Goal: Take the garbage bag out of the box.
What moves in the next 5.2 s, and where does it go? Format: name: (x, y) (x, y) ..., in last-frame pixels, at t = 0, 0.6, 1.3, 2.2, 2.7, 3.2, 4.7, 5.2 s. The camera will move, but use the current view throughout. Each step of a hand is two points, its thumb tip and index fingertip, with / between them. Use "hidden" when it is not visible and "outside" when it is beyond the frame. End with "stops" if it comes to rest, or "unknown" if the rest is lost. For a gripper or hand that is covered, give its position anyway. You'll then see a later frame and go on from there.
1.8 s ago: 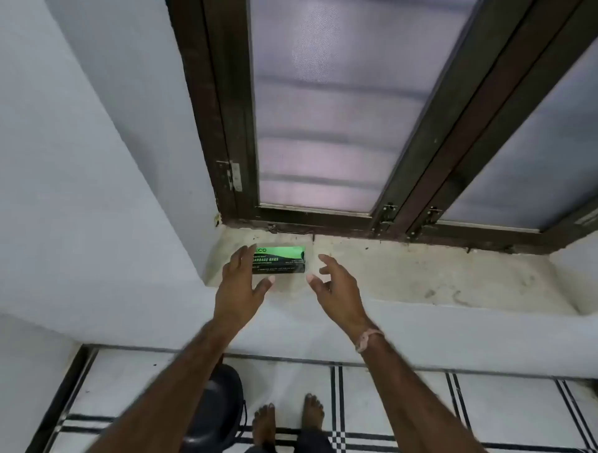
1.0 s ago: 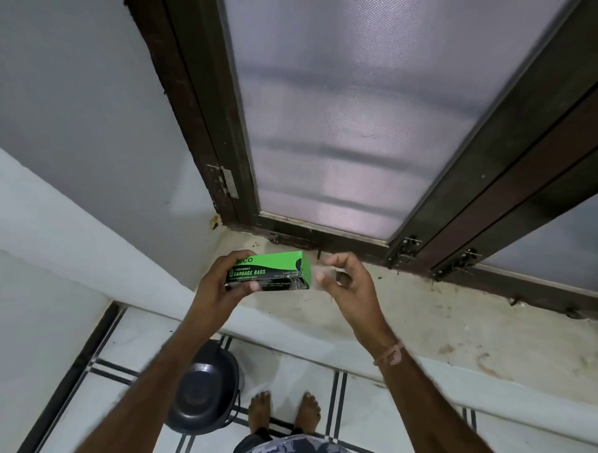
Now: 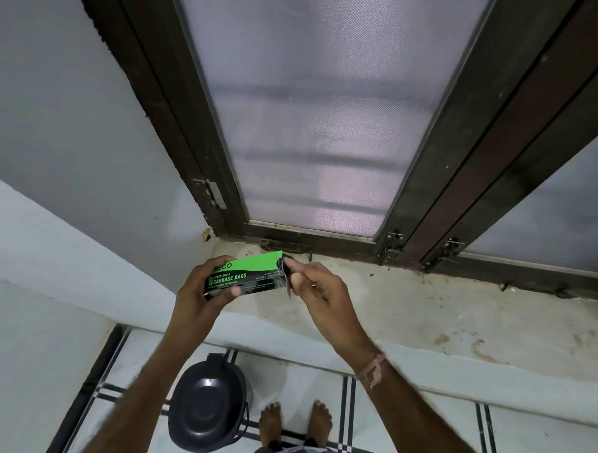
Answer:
green and black garbage bag box: (247, 275) (264, 259) (260, 280) (255, 276) stops
roll of black garbage bags: hidden (304, 277) (308, 269) (278, 318) (269, 321) (269, 331) (222, 342) (208, 344)
black plastic garbage bag: hidden hidden hidden (304, 296) (294, 308) (297, 315) (254, 335) (248, 328)
left hand: (239, 290)/(233, 261) (248, 271)/(254, 238) (265, 279)/(245, 257) (273, 273)/(294, 279) (267, 278)/(289, 284) (261, 288)/(286, 291) (207, 297)/(248, 302) (192, 300)/(235, 303)
right hand: (295, 274)/(286, 260) (304, 266)/(293, 265) (324, 274)/(320, 267) (324, 263)/(309, 267) (292, 272)/(294, 289) (304, 285)/(299, 293) (240, 298)/(242, 311) (259, 297)/(257, 294)

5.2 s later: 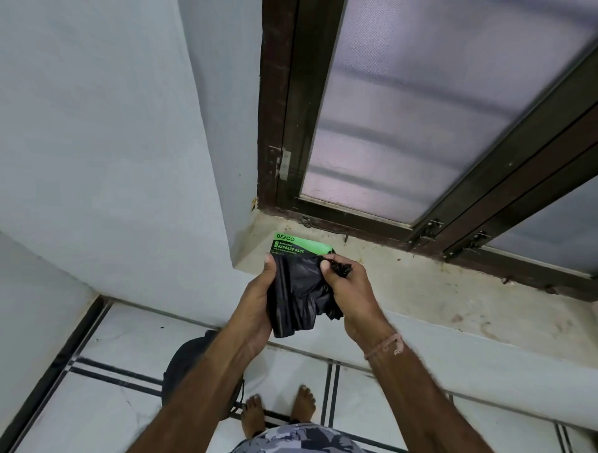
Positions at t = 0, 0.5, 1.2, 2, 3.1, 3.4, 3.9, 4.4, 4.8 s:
green and black garbage bag box: (301, 248) (301, 248) (301, 248) (301, 248) (301, 248) (306, 252) (303, 235) (301, 235) (308, 249)
roll of black garbage bags: (280, 297) (282, 297) (294, 293) (300, 288) (341, 262) (376, 256) (370, 252) (371, 241) (355, 250)
black plastic garbage bag: (313, 288) (314, 292) (319, 288) (324, 283) (372, 310) (395, 303) (398, 294) (396, 286) (392, 292)
left hand: (272, 255)/(302, 264) (277, 253)/(305, 263) (291, 249)/(311, 260) (285, 250)/(303, 256) (315, 242)/(313, 241) (314, 269)/(305, 238) (315, 247)/(299, 224) (309, 251)/(305, 222) (308, 266)/(311, 235)
right hand: (322, 261)/(316, 260) (305, 264)/(304, 268) (308, 256)/(307, 256) (322, 251)/(320, 254) (360, 266)/(355, 261) (391, 262)/(387, 259) (385, 256)/(381, 250) (383, 245)/(382, 237) (374, 247)/(366, 243)

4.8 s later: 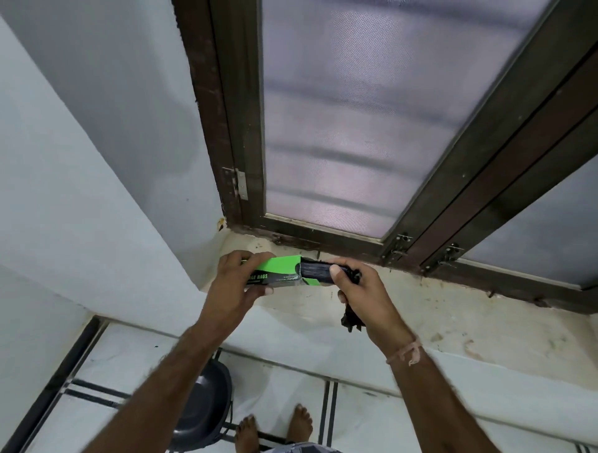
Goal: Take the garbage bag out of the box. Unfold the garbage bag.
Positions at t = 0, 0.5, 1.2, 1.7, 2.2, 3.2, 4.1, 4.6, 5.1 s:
green and black garbage bag box: (268, 270) (266, 276) (264, 286) (262, 281) (265, 283) (276, 274) (270, 275) stops
roll of black garbage bags: (313, 271) (297, 263) hidden hidden hidden hidden hidden hidden hidden
black plastic garbage bag: (351, 315) (335, 310) (332, 312) (330, 313) (334, 306) (325, 307) (207, 358) (20, 425) outside
left hand: (268, 288)/(271, 255) (273, 294)/(265, 262) (264, 304)/(260, 270) (259, 297)/(261, 264) (260, 297)/(265, 265) (263, 285)/(275, 256) (190, 329)/(206, 332) outside outside
right hand: (333, 266)/(324, 263) (314, 269)/(311, 262) (310, 281)/(308, 269) (306, 281)/(299, 265) (296, 284)/(299, 284) (306, 283)/(303, 271) (199, 322)/(194, 337) (54, 380)/(56, 391) outside

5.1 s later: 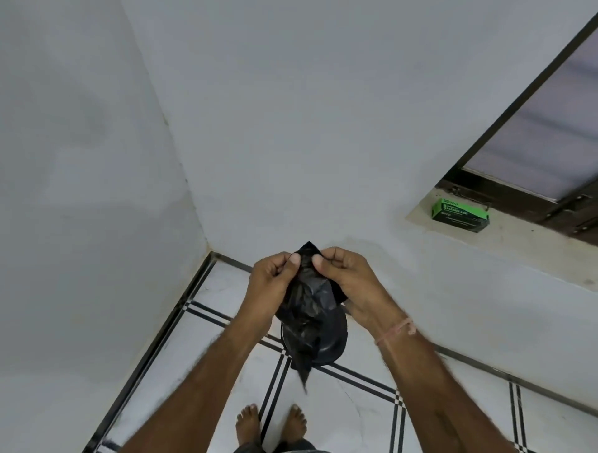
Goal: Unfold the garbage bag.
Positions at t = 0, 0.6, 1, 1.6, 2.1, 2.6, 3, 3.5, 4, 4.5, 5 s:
black plastic garbage bag: (307, 304) (324, 306) (324, 332) (332, 298) (351, 313) (357, 332) (354, 327) (344, 294) (338, 333) (338, 303) (325, 304)
left hand: (299, 255)/(309, 267) (317, 279)/(311, 295) (326, 279)/(326, 292) (302, 270)/(314, 275) (319, 282)/(319, 280) (372, 291)/(369, 310) (357, 278)/(361, 292) (304, 271)/(324, 281) (281, 260)/(302, 274) (307, 286)/(320, 300) (242, 277)/(264, 274)
right hand: (312, 261)/(310, 263) (335, 271)/(345, 275) (329, 286)/(333, 287) (369, 272)/(369, 284) (375, 274)/(374, 274) (372, 264)/(364, 272) (357, 283)/(358, 296) (383, 272)/(377, 281) (353, 305)/(349, 315) (368, 289)/(354, 284) (398, 287)/(372, 297)

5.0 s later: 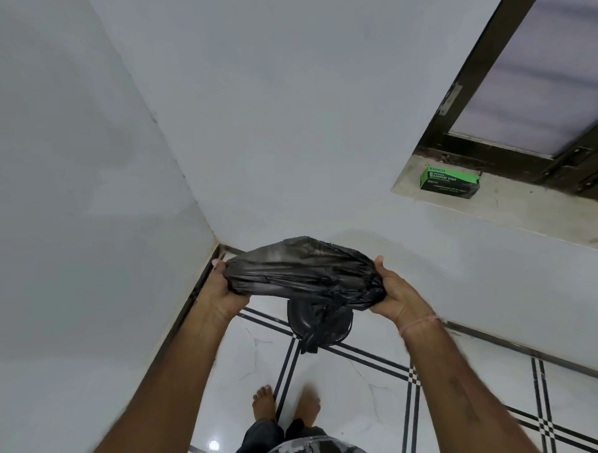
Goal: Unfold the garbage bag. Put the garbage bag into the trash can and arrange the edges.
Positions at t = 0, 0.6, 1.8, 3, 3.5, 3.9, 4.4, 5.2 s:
black plastic garbage bag: (305, 276) (310, 285) (302, 290) (251, 258) (260, 252) (293, 280) (323, 298) (318, 305)
left hand: (223, 254)/(246, 251) (234, 258)/(265, 266) (242, 270)/(257, 268) (179, 228)/(221, 239) (184, 223)/(227, 231) (242, 254)/(270, 263) (300, 274)/(312, 282) (303, 288)/(293, 281)
right hand: (376, 255)/(352, 266) (377, 259)/(369, 256) (361, 267)/(348, 271) (296, 238)/(283, 254) (326, 231)/(306, 240) (343, 272)/(329, 268) (345, 292)/(338, 292) (342, 297)/(339, 303)

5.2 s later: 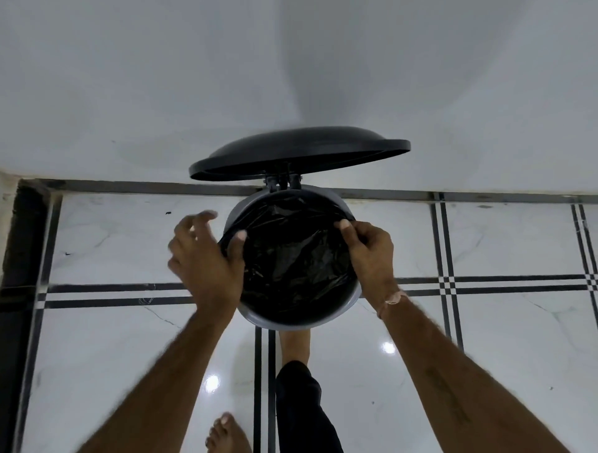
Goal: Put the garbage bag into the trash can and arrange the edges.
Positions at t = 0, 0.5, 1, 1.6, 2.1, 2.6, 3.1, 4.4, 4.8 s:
black plastic garbage bag: (292, 254) (296, 249) (284, 236) (292, 227) (293, 237) (292, 242) (293, 254) stops
left hand: (242, 229)/(211, 218) (228, 219)/(224, 220) (209, 199)/(213, 195) (224, 219)/(226, 226) (224, 264)/(224, 272) (210, 272)/(227, 276) (219, 290)/(232, 293) (228, 263)/(233, 271) (220, 263)/(222, 256)
right hand: (343, 219)/(336, 232) (353, 223)/(346, 214) (340, 180)/(328, 202) (369, 197)/(358, 236) (370, 239)/(364, 262) (369, 258)/(361, 264) (353, 281)/(347, 273) (397, 235)/(358, 252) (374, 223)/(357, 239)

